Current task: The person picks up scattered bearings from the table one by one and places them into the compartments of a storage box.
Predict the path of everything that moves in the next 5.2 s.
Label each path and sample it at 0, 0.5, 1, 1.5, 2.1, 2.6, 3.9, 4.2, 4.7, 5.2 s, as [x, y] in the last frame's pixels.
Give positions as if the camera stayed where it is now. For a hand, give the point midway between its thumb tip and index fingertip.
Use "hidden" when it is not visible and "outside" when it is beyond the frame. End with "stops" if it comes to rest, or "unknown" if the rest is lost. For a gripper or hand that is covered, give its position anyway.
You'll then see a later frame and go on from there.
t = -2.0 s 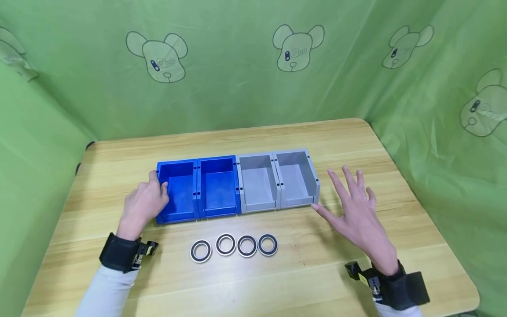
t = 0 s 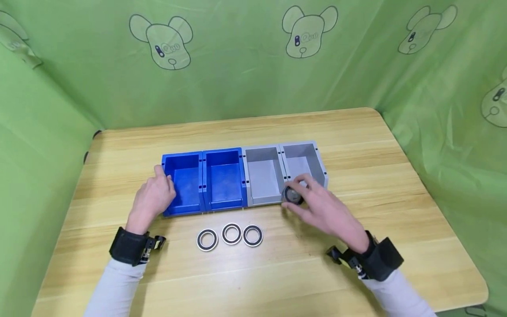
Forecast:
black and silver bearing: [294, 195] [303, 173] [304, 166] [300, 164] [295, 165] stops
right hand: [286, 195] [295, 173] [298, 167] [295, 164] [291, 165] [292, 167] [285, 161] [261, 191] [246, 237] [248, 237]

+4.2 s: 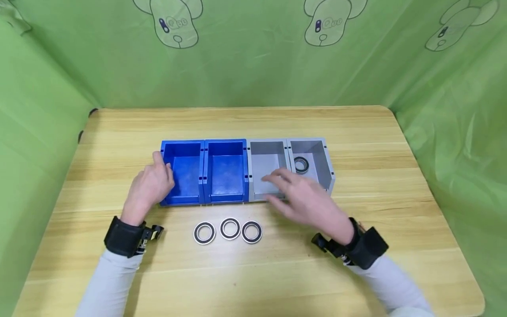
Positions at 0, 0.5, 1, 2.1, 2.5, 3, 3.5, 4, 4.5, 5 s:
black and silver bearing: [251, 232] [251, 232] [251, 233] [257, 227] [267, 213] [274, 194] [276, 176] [272, 166] [269, 162] [267, 160]
right hand: [265, 189] [245, 235] [247, 234] [253, 228] [260, 212] [268, 194] [271, 177] [267, 166] [264, 162] [261, 160]

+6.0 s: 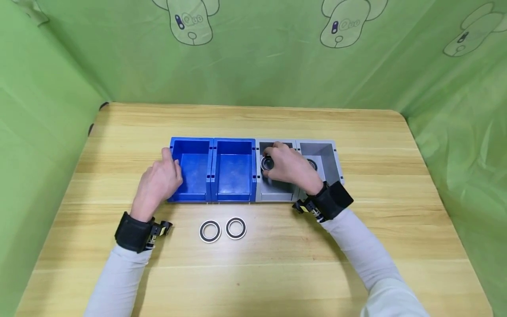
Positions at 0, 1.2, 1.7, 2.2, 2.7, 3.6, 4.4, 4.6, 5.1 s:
left hand: [176, 160] [177, 160] [177, 161] [177, 161] [176, 161] [210, 174] [245, 234] stops
right hand: [265, 164] [267, 166] [282, 153] [327, 139] [332, 150] [332, 154] stops

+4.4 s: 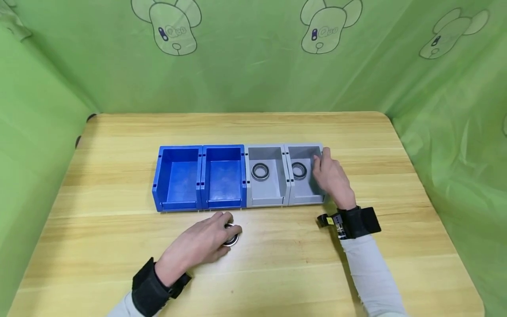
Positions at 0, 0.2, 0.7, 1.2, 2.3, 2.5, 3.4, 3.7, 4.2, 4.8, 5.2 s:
black and silver bearing: [229, 235] [230, 235] [230, 233] [229, 213] [222, 175] [222, 168] [226, 167] [227, 170] stops
left hand: [236, 240] [238, 240] [237, 236] [240, 216] [230, 180] [230, 173] [233, 173] [233, 175] [232, 179] [233, 177] [233, 172]

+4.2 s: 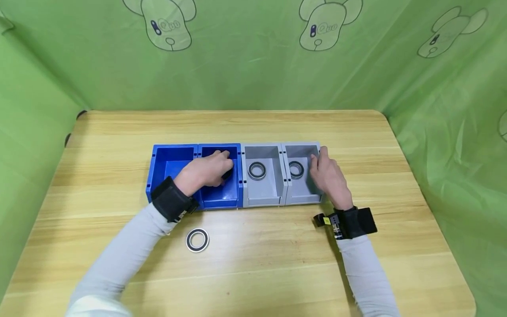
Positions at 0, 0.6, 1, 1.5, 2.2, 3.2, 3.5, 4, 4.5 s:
black and silver bearing: [197, 240] [197, 240] [197, 240] [197, 240] [199, 240] [199, 240] [199, 240] [190, 232] [181, 222]
left hand: [228, 178] [230, 177] [229, 171] [219, 197] [211, 237] [207, 244] [207, 245] [202, 235] [194, 223]

